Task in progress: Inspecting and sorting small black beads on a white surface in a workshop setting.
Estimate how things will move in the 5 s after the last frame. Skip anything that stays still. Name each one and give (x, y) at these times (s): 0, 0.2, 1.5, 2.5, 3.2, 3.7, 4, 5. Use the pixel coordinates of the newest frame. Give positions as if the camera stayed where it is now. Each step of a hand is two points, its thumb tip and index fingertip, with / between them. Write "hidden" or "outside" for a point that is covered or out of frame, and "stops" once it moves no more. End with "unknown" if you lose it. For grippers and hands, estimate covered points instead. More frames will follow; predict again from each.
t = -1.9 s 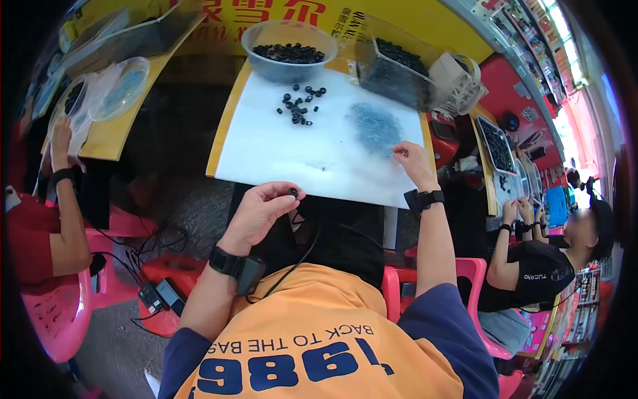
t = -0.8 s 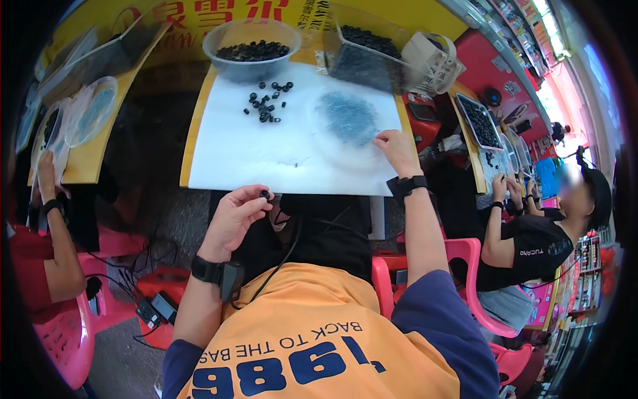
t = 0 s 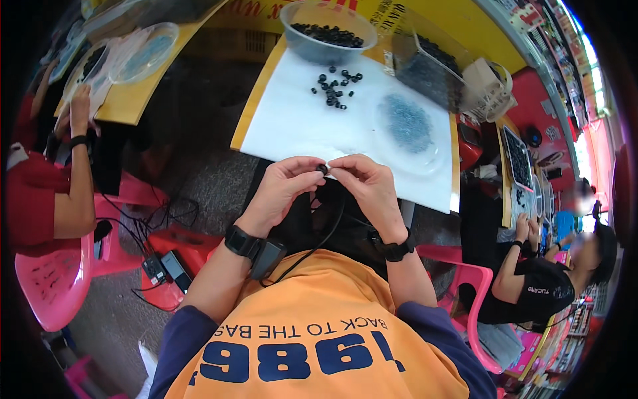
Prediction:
black round cap bead: (322, 169) (327, 169) (321, 160) (321, 162) (321, 164) (326, 180) (326, 182) (324, 166)
small black cylindrical insert: hidden hidden (350, 117) (332, 159) (326, 166) hidden hidden hidden
left hand: (316, 174)/(321, 162) (322, 174)/(326, 162) (314, 164)/(320, 152) (315, 167)/(320, 154) (313, 167)/(320, 155) (317, 178)/(327, 172) (317, 179)/(326, 185) (310, 165)/(318, 159)
right hand: (337, 171)/(334, 164) (341, 167)/(338, 160) (353, 122)/(350, 114) (336, 164)/(336, 156) (327, 173)/(330, 166) (326, 191)/(320, 172) (326, 193)/(324, 178) (326, 179)/(320, 160)

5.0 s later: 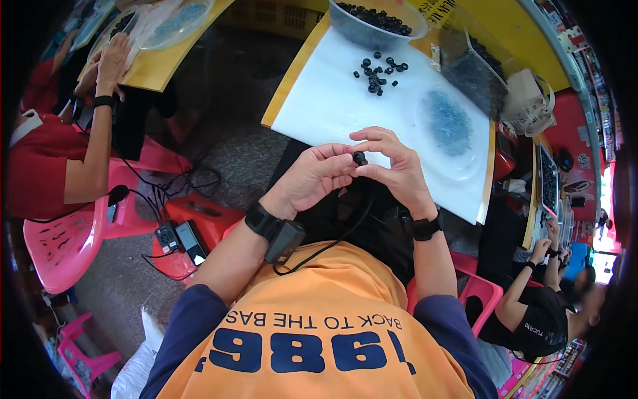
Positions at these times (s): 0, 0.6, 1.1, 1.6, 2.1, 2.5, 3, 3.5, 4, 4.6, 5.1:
black round cap bead: (359, 158) (366, 136) (365, 136) (363, 136) (362, 136) (372, 152) hidden hidden hidden hidden hidden
black round cap bead: hidden hidden hidden hidden hidden hidden hidden hidden (383, 99) (355, 136) (355, 135)
left hand: (344, 155)/(352, 149) (365, 141)/(367, 131) (358, 151)/(360, 140) (353, 153)/(359, 143) (357, 135)/(358, 142) (362, 146)/(357, 161) (348, 105)/(356, 108) (345, 113)/(354, 112) (353, 113)/(360, 114) (352, 140)/(357, 129) (349, 137)/(355, 127)
right hand: (358, 172)/(356, 151) (368, 144)/(370, 132) (341, 106)/(343, 87) (334, 118)/(322, 94) (376, 130)/(370, 113) (372, 159)/(372, 145) (496, 73)/(485, 69) (391, 90)/(387, 80) (383, 107)/(384, 98) (473, 160)/(474, 158) (465, 170)/(467, 168)

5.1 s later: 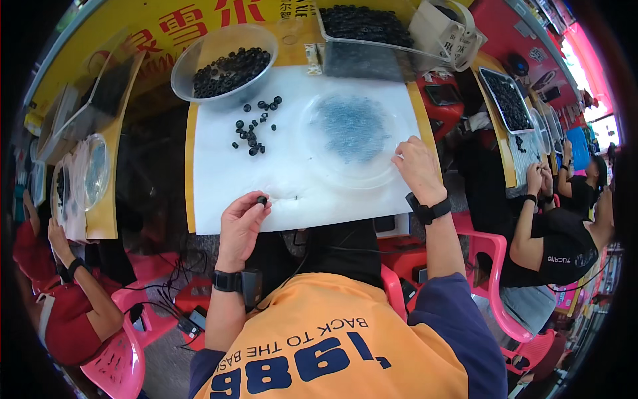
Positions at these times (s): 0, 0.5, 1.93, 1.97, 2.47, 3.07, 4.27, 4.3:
black round cap bead: (262, 200) (274, 198) (254, 197) (255, 197) (262, 203) (260, 207) (278, 223) (278, 224)
small black cylindrical insert: (273, 127) (273, 127) (264, 174) (262, 180) (262, 201) (258, 213) hidden hidden
left hand: (258, 206)/(259, 193) (270, 205)/(271, 187) (249, 205)/(251, 190) (250, 206)/(251, 190) (255, 211)/(257, 195) (257, 211)/(260, 195) (269, 220)/(281, 217) (269, 220)/(281, 217)
right hand: (398, 159)/(400, 154) (307, 191)/(302, 184) (273, 173)/(264, 165) (272, 180)/(262, 170) (276, 203)/(267, 193) (270, 214)/(269, 205) (281, 236)/(268, 217) (282, 235)/(268, 217)

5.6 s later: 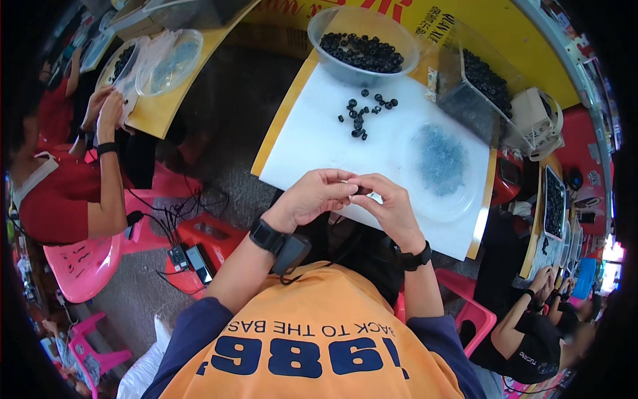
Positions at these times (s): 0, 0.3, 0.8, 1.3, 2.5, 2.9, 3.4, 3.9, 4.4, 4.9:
black round cap bead: (359, 190) (347, 194) (338, 203) (340, 205) hidden hidden hidden hidden hidden hidden
black round cap bead: (394, 103) (394, 103) (394, 103) (394, 103) (392, 103) (386, 131) (348, 167) (342, 164) stops
left hand: (353, 186)/(360, 179) (370, 213)/(369, 166) (368, 219)/(367, 196) (370, 219)/(370, 199) (337, 157)/(345, 151) (340, 156)/(346, 153) (336, 164)/(344, 165) (329, 161)/(339, 159) stops
right hand: (355, 200)/(352, 181) (347, 205)/(341, 187) (342, 212)/(336, 197) (344, 213)/(337, 199) (401, 107)/(391, 102) (389, 139)/(388, 128) (397, 195)/(398, 183) (427, 191)/(429, 186) (446, 186)/(445, 181) (425, 191)/(424, 186)

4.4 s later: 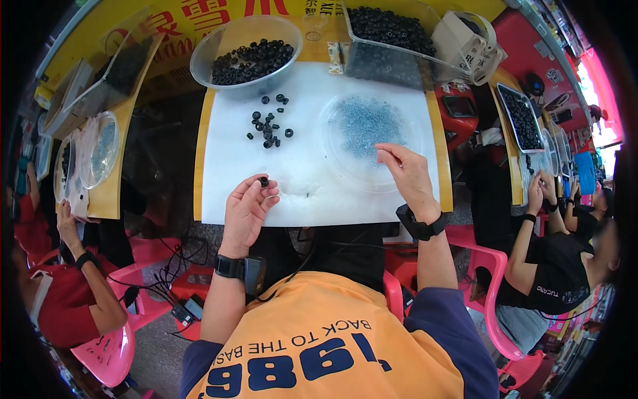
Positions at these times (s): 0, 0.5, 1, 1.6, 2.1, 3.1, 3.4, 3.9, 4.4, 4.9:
black round cap bead: (264, 182) (263, 182) (281, 186) (291, 193) (288, 193) (269, 189) (270, 188) (280, 191) (277, 194) (283, 202)
small black cylindrical insert: hidden hidden hidden hidden hidden (286, 145) (281, 170) (276, 194) (275, 198) hidden
tiny pale blue spring: hidden hidden (350, 167) (288, 193) (282, 194) hidden hidden hidden hidden hidden
left hand: (254, 182)/(265, 176) (254, 183)/(264, 174) (272, 191)/(278, 178) (282, 201)/(288, 186) (278, 203)/(284, 187) (258, 199)/(260, 188) (259, 199)/(262, 186) (265, 200)/(271, 186) (264, 203)/(269, 186) (267, 205)/(275, 194)
right hand: (383, 155)/(380, 150) (363, 169)/(359, 165) (355, 170)/(355, 166) (295, 196)/(297, 190) (292, 199)/(290, 191) (286, 144)/(290, 141) (284, 174)/(282, 165) (281, 199)/(275, 187) (278, 206)/(275, 196) (281, 218)/(270, 198)

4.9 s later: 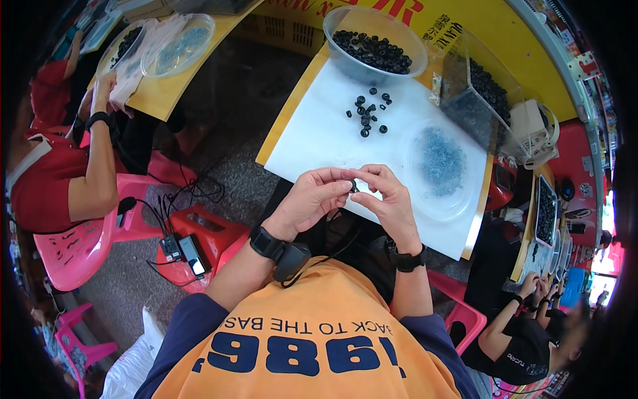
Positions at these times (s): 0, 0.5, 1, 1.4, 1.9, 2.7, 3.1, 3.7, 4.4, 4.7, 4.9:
black round cap bead: (353, 186) (355, 190) (357, 200) (358, 197) (363, 184) (363, 192) hidden hidden (364, 190) (372, 202) (374, 205)
left hand: (346, 181)/(354, 175) (344, 185)/(351, 194) (345, 194)/(354, 203) (348, 191)/(356, 199) (361, 190)/(362, 185) (360, 199)/(362, 189) (351, 198)/(357, 191) (351, 205)/(358, 198) (356, 183)/(354, 203) (367, 193)/(360, 216) (369, 193)/(365, 214)
right hand: (353, 198)/(353, 176) (349, 203)/(348, 181) (349, 210)/(348, 187) (350, 209)/(348, 186) (362, 190)/(369, 180) (374, 180)/(374, 167) (334, 156)/(330, 137) (339, 164)/(323, 159) (359, 200)/(358, 180) (365, 209)/(368, 191) (367, 214)/(370, 195)

